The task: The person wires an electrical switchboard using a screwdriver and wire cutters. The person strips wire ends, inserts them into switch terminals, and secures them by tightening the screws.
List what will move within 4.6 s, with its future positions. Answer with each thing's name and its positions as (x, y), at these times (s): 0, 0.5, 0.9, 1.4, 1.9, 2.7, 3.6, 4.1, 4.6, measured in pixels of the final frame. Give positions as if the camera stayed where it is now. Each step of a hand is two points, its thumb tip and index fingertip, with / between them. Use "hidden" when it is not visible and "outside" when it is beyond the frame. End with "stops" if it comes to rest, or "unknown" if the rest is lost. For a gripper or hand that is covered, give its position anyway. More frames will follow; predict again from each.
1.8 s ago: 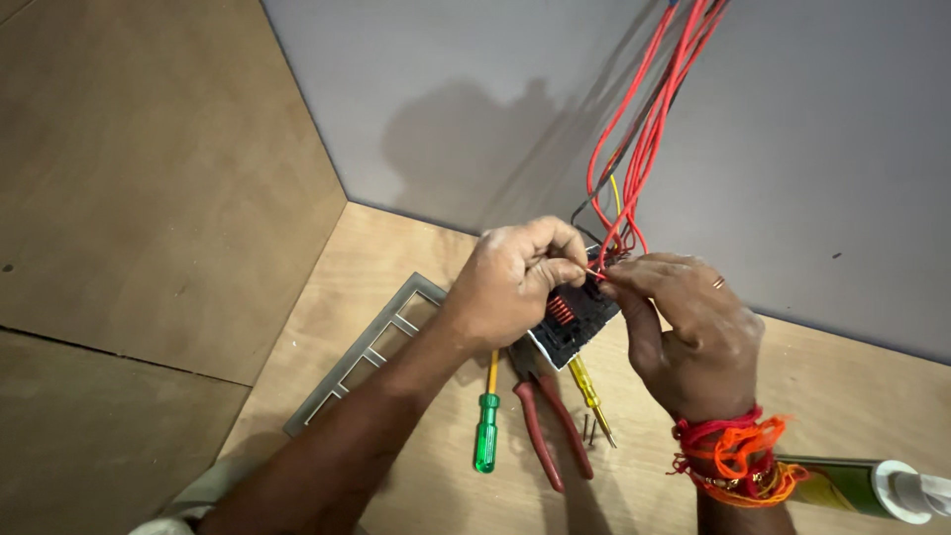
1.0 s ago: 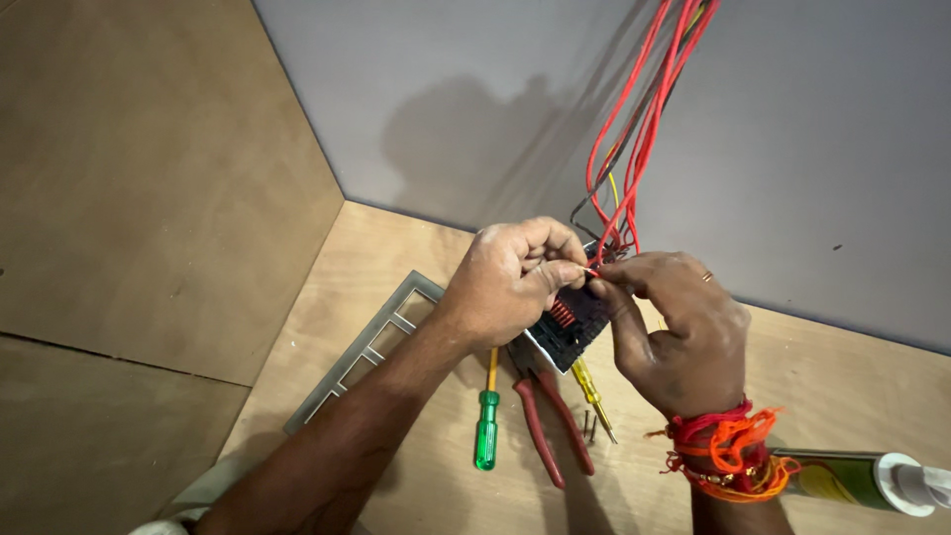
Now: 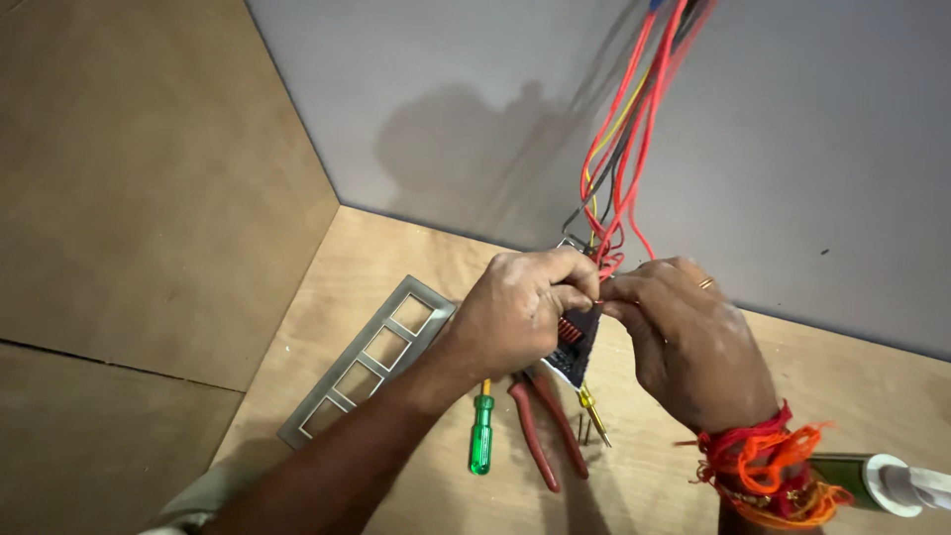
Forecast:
single red wire: (637, 186) (644, 183) (655, 182) (647, 174) (669, 171) (646, 175) (669, 171) (659, 161) (664, 150)
left hand: (579, 291)/(588, 286) (584, 303)/(594, 301) (593, 300)/(599, 302) (570, 269)/(579, 268) (585, 289)/(589, 289) (579, 298)/(586, 300) (602, 297)/(600, 292) (583, 289)/(585, 288) (582, 294)/(588, 292)
right hand: (611, 309)/(612, 293) (619, 305)/(618, 287) (610, 311)/(622, 304) (613, 298)/(634, 282) (611, 288)/(618, 285) (614, 309)/(616, 304) (622, 303)/(620, 308) (598, 303)/(618, 285) (598, 297)/(605, 295)

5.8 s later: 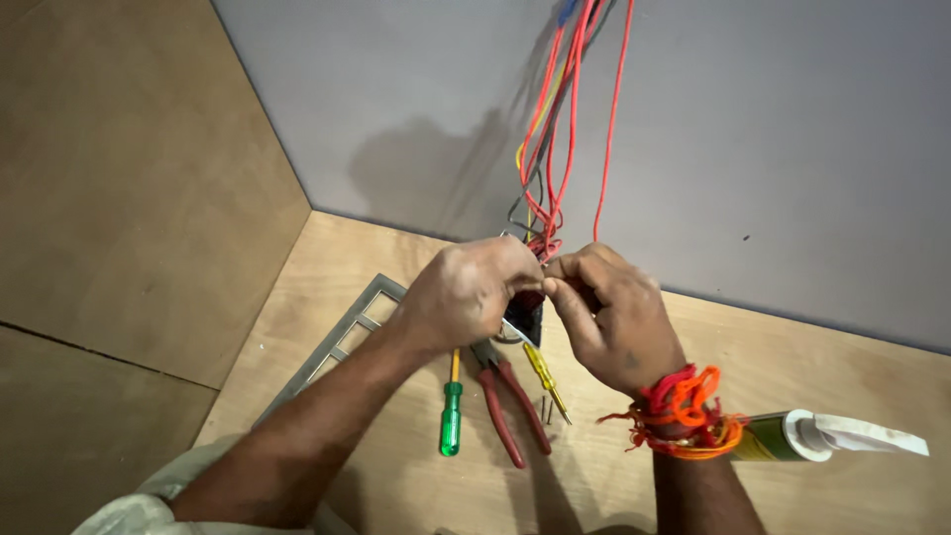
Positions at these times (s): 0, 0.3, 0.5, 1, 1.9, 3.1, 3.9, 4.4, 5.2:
black switchboard panel: (526, 302) (518, 305) (515, 308) (504, 297) (495, 304) (502, 307) (509, 309) (509, 300) (509, 298)
single red wire: (609, 149) (606, 136) (599, 133) (596, 133) (619, 108) (616, 70) (609, 101) (615, 90) (613, 97)
left hand: (526, 280)/(532, 273) (516, 273)/(532, 267) (519, 284)/(521, 303) (509, 310)/(513, 305) (503, 288)/(510, 264) (504, 267)/(508, 223) (509, 301)/(509, 304) (510, 267)/(497, 242) (524, 277)/(514, 256)
right hand: (550, 284)/(556, 275) (547, 288)/(551, 280) (541, 298)/(539, 285) (532, 306)/(535, 292) (525, 297)/(528, 282) (533, 268)/(534, 275) (530, 301)/(534, 295) (533, 270)/(542, 271) (541, 275)/(539, 264)

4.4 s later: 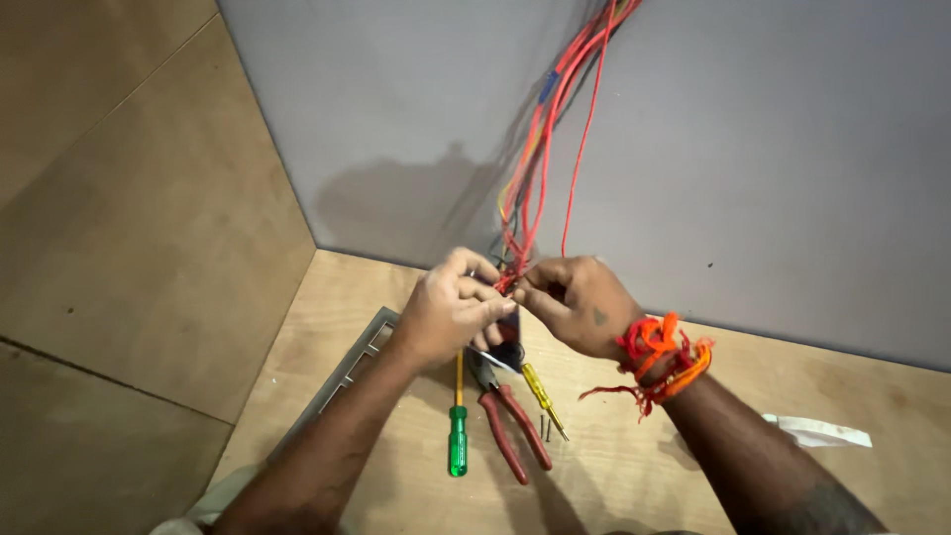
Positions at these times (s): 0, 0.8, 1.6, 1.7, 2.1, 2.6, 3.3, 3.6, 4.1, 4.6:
single red wire: (580, 156) (579, 163) (575, 159) (577, 157) (584, 159) (585, 154) (576, 169) (591, 177) (577, 174) (585, 164)
left hand: (505, 295)/(492, 275) (517, 303)/(507, 286) (507, 287)/(492, 267) (505, 299)/(492, 270) (504, 300)/(496, 278) (499, 288)/(496, 272) (515, 325)/(519, 332) (516, 311)/(507, 310) (511, 302)/(522, 318) (511, 301)/(519, 301)
right hand: (524, 296)/(531, 298) (531, 300)/(529, 291) (515, 292)/(517, 286) (515, 296)/(519, 292) (522, 311)/(525, 300) (527, 292)/(529, 282) (534, 322)/(530, 315) (536, 298)/(534, 302) (529, 313)/(529, 302) (532, 297)/(531, 292)

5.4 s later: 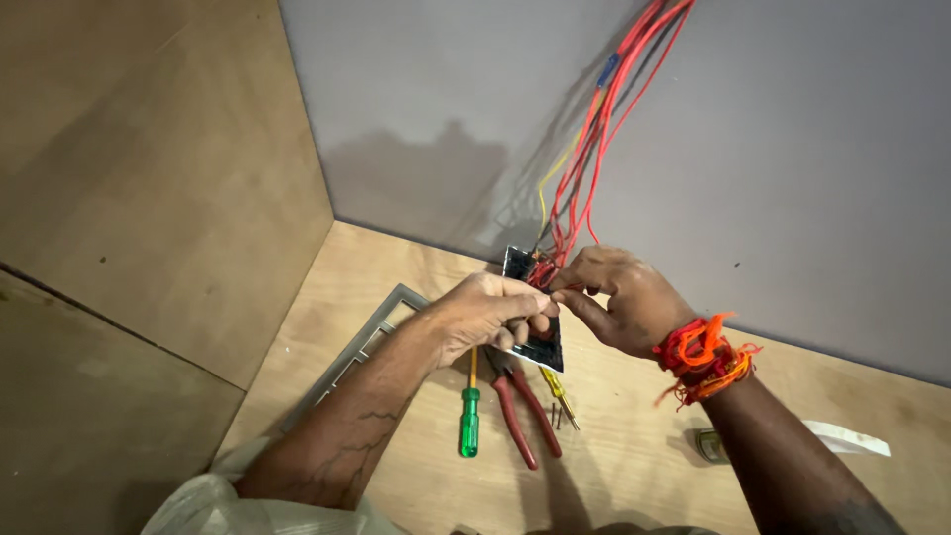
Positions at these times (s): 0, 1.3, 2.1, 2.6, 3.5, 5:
single red wire: (600, 160) (607, 161) (633, 163) (574, 207) stops
black electrical tape roll: (536, 340) (536, 340) (536, 340) (554, 329) (579, 315) hidden
left hand: (540, 301)/(550, 314) (538, 299)/(543, 306) (542, 283)/(544, 270) (536, 307)/(536, 299) (537, 320)/(541, 294) (540, 292)/(542, 294)
right hand: (563, 300)/(561, 293) (562, 302)/(555, 288) (554, 273)/(559, 275) (548, 346)/(544, 328) (592, 326)/(584, 325) (552, 337)/(551, 326)

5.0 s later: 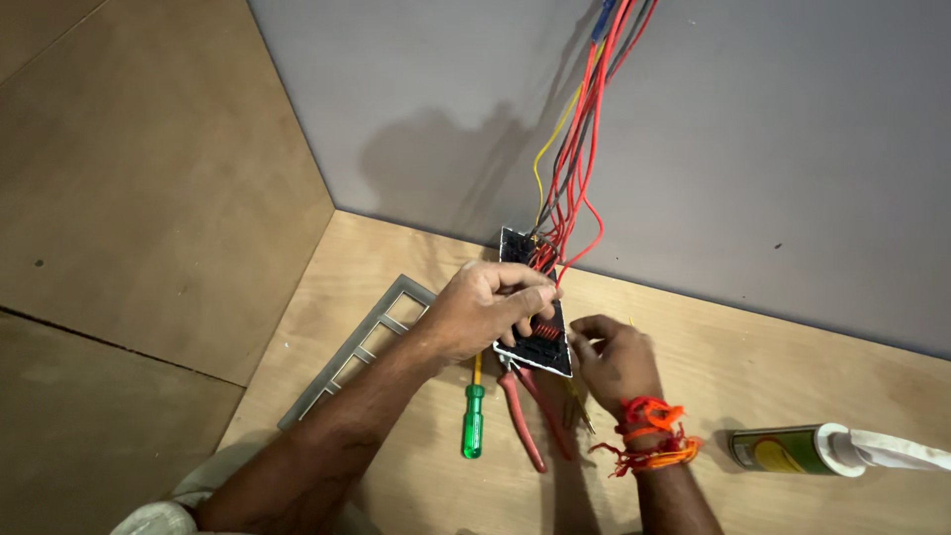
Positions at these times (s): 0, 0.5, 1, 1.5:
left hand: (547, 297)/(551, 297) (554, 316)/(557, 326) (551, 322)/(550, 318) (545, 324)/(535, 323)
right hand: (569, 341)/(569, 327) (574, 305)/(573, 296) (575, 296)/(564, 313) (558, 315)/(566, 323)

